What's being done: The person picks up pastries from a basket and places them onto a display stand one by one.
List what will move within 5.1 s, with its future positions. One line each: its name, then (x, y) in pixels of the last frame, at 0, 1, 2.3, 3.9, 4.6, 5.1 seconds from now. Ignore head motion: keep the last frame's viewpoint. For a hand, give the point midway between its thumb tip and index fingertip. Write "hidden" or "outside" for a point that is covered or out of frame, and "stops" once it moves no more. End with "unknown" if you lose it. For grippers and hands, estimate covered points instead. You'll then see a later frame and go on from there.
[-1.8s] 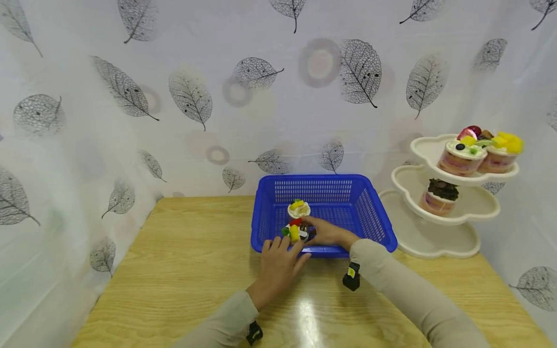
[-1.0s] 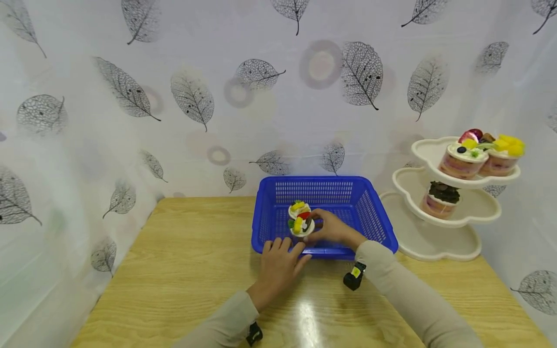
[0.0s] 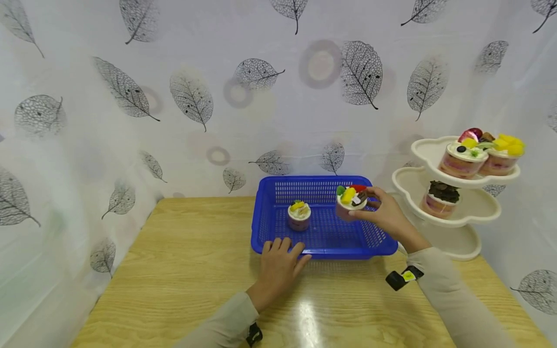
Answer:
mixed fruit cupcake with red topping: (351, 202) (414, 220) hidden (463, 239) stops
right hand: (357, 201) (423, 220) unknown

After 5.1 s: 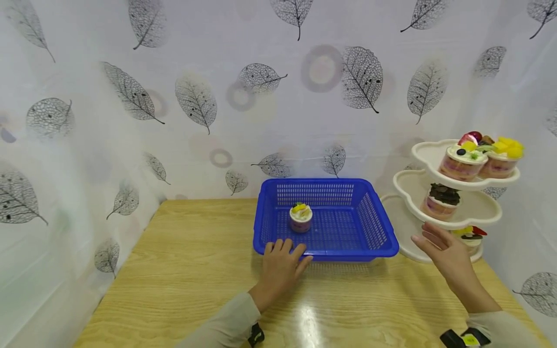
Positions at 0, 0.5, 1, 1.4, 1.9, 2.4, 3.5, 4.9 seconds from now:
cream cupcake with yellow topping: (300, 218) (300, 218) (300, 218) (300, 218) (301, 216) (298, 218) (300, 216) (384, 216)
right hand: (422, 229) (368, 200) (321, 203) (305, 209) (304, 214) (300, 218) (301, 215) (388, 214)

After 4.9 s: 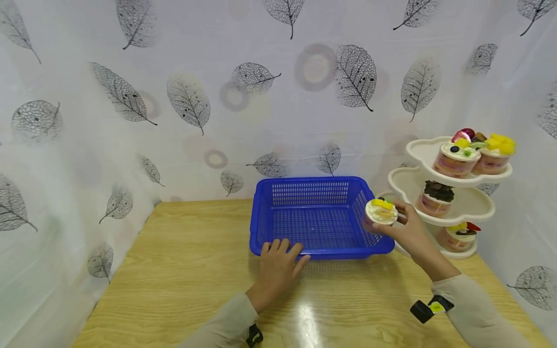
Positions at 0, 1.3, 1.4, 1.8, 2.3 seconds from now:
cream cupcake with yellow topping: (379, 215) (415, 242) (414, 242) (416, 240) (418, 234)
right hand: (383, 213) (424, 241) (423, 241) (420, 239) (418, 231)

